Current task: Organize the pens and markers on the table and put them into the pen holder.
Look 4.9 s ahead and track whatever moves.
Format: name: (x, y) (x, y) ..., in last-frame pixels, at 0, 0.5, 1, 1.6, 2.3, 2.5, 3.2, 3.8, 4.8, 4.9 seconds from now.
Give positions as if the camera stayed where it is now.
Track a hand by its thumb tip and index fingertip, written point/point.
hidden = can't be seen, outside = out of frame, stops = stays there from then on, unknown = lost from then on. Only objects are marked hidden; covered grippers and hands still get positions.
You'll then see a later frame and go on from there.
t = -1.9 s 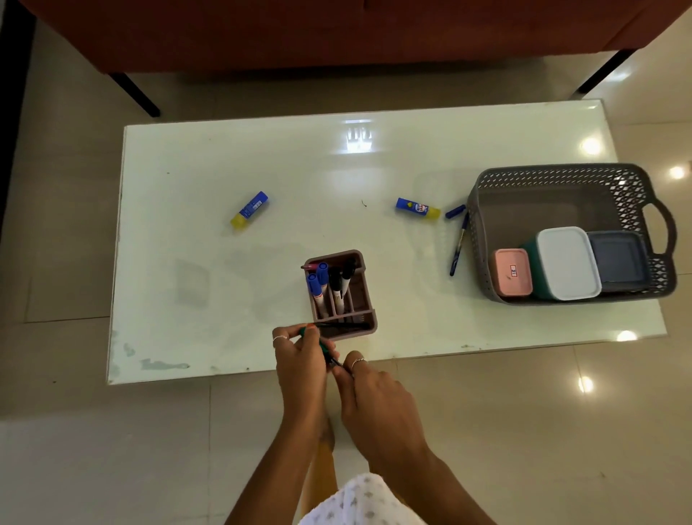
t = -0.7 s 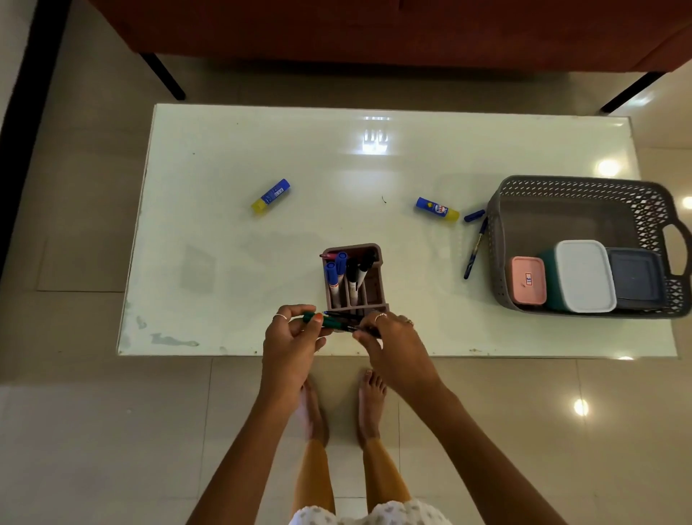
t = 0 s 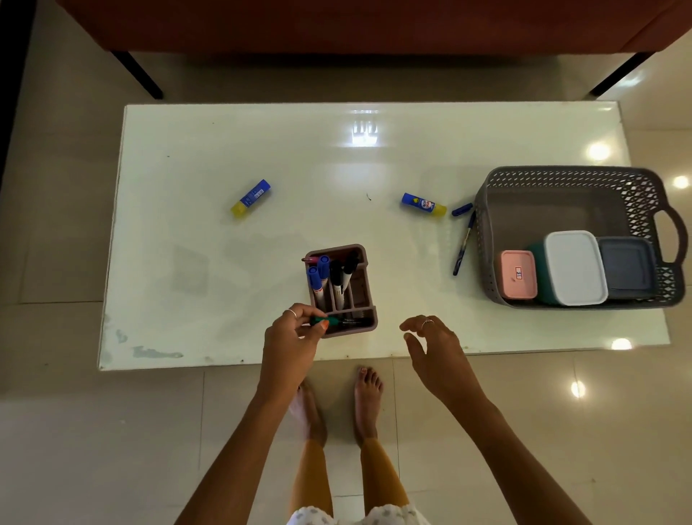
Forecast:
blue pen: (464, 244) (464, 244) (468, 229) (459, 254) (458, 263) (451, 254) (360, 259) (348, 273) (345, 338) (342, 343)
blue pen cap: (462, 209) (462, 209) (462, 209) (465, 208) (449, 212) (423, 212) (304, 232) (284, 246) (323, 332) (316, 338)
left hand: (323, 323)/(323, 316) (312, 293)/(315, 290) (377, 196)/(383, 188) (450, 207)/(458, 196) (452, 209)/(446, 205) (425, 216)/(426, 208) (295, 226)/(303, 218) (274, 241)/(279, 232) (326, 318)/(331, 322) (322, 324)/(327, 329)
right hand: (409, 334)/(401, 324) (449, 286)/(447, 274) (453, 266)/(457, 241) (448, 287)/(449, 263) (448, 293)/(451, 278) (446, 285)/(454, 251) (379, 274)/(373, 278) (367, 289)/(365, 286) (354, 364)/(356, 353) (346, 350)/(347, 339)

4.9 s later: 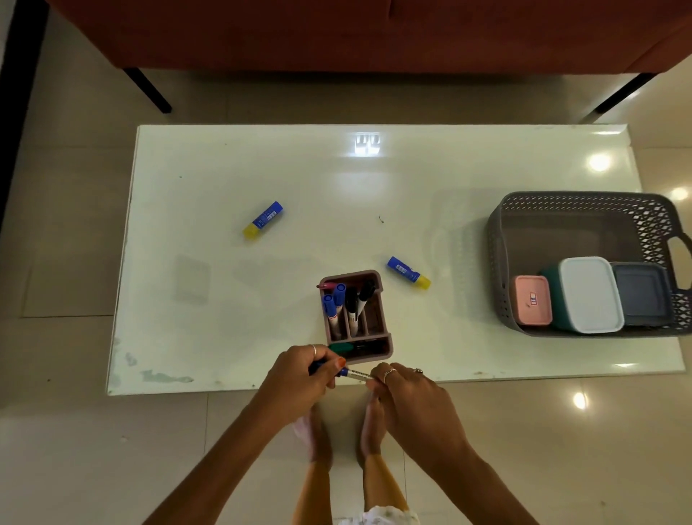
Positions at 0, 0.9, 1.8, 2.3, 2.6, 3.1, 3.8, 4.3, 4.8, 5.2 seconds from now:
blue pen: (360, 376) (374, 300) (339, 282) stops
blue pen cap: (333, 369) (385, 301) (330, 278) stops
blue and yellow glue stick: (264, 219) (264, 219) (264, 219) (264, 219) (258, 226) (258, 245) (381, 308) (377, 303) (376, 323) (376, 323)
left hand: (339, 355)/(344, 360) (266, 333)/(283, 339) (237, 331)/(254, 334) (218, 305)/(234, 308) (198, 304)/(214, 305) (222, 302)/(237, 306) (357, 379)/(322, 303) (359, 361)/(329, 305) (364, 354)/(329, 300) (364, 355)/(330, 301)
right hand: (365, 384)/(365, 371) (368, 304)/(368, 293) (348, 280)/(335, 263) (269, 227)/(258, 212) (272, 229)/(253, 212) (244, 253)/(248, 239) (381, 310)/(379, 296) (377, 301)/(379, 283) (418, 277)/(416, 252) (411, 292)/(414, 261)

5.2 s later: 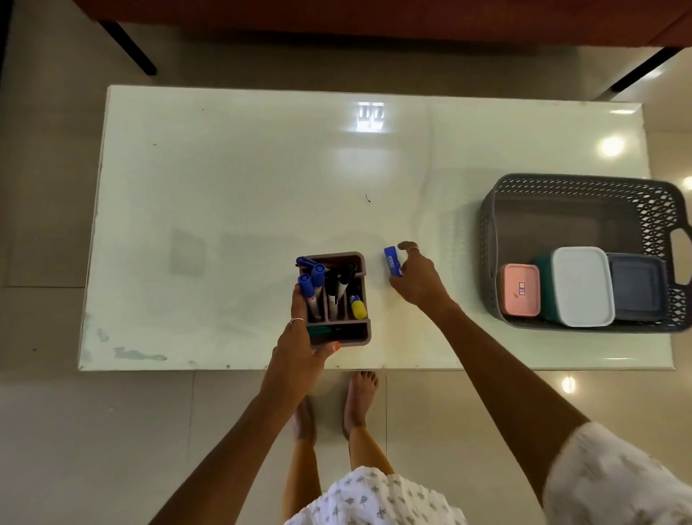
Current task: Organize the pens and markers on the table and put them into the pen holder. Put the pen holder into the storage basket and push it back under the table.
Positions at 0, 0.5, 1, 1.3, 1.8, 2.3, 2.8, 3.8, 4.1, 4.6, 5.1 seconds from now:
green pen: (323, 329) (323, 329) (323, 329) (323, 329) (323, 329) (323, 329) (323, 329) (369, 327) (456, 285) (572, 188) (534, 198)
blue pen: (315, 265) (315, 265) (315, 265) (315, 265) (315, 265) (315, 265) (315, 265) (437, 290) (535, 251) (638, 183) (586, 202)
blue pen cap: (306, 262) (306, 262) (306, 262) (306, 262) (306, 262) (306, 262) (306, 262) (438, 279) (539, 237) (648, 172) (590, 194)
blue and yellow glue stick: (358, 306) (358, 306) (358, 306) (358, 306) (358, 306) (358, 306) (358, 306) (395, 353) (473, 313) (595, 224) (561, 229)
blue and yellow glue stick: (394, 264) (383, 303) (360, 285) (357, 289) (358, 288) (356, 290) (356, 290) (417, 351) (498, 312) (614, 227) (570, 235)
mauve pen holder: (335, 300) (335, 300) (335, 300) (335, 300) (335, 300) (335, 300) (331, 302) (403, 328) (489, 291) (592, 205) (554, 217)
left hand: (339, 341)/(306, 284) (340, 341)/(305, 285) (338, 340)/(304, 288) (339, 339)/(301, 283) (339, 339)/(303, 284) (325, 343)/(287, 315) (327, 345)/(305, 329) (373, 343)/(355, 306) (464, 299)/(432, 265) (563, 199)/(550, 190) (525, 202)/(510, 198)
right hand: (395, 278)/(400, 245) (383, 309)/(385, 300) (356, 287)/(356, 274) (354, 291)/(355, 276) (354, 285)/(361, 270) (370, 335)/(361, 319) (368, 261)/(372, 241) (461, 338)/(461, 334) (555, 304)/(556, 303) (644, 228)/(634, 210) (596, 227)/(590, 222)

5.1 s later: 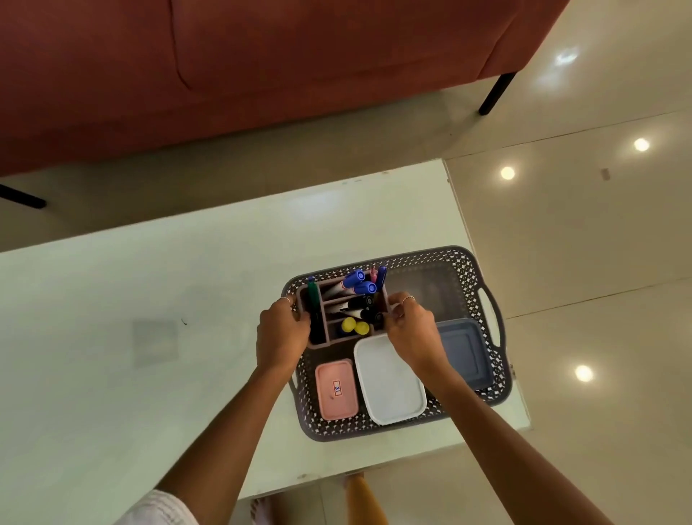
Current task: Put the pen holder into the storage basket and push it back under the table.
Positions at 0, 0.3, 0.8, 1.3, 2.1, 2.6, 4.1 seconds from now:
green pen: (315, 300) (315, 299) (314, 300) (313, 371) outside outside outside
blue pen: (381, 284) (381, 283) (380, 283) (385, 361) outside outside outside
blue pen cap: (382, 275) (383, 275) (382, 274) (387, 351) outside outside outside
blue and yellow glue stick: (348, 325) (341, 329) (343, 328) (335, 408) outside outside outside
blue and yellow glue stick: (362, 327) (356, 328) (357, 327) (356, 409) outside outside outside
mauve pen holder: (343, 312) (345, 309) (345, 310) (345, 385) outside outside outside
gray storage basket: (395, 342) (395, 342) (392, 343) (395, 437) outside outside outside
left hand: (306, 307)/(300, 300) (272, 320)/(262, 316) (295, 367)/(294, 358) (289, 445)/(288, 429) outside outside outside
right hand: (386, 313)/(384, 306) (452, 294)/(459, 274) (487, 301)/(478, 310) (501, 399)/(489, 399) outside outside outside

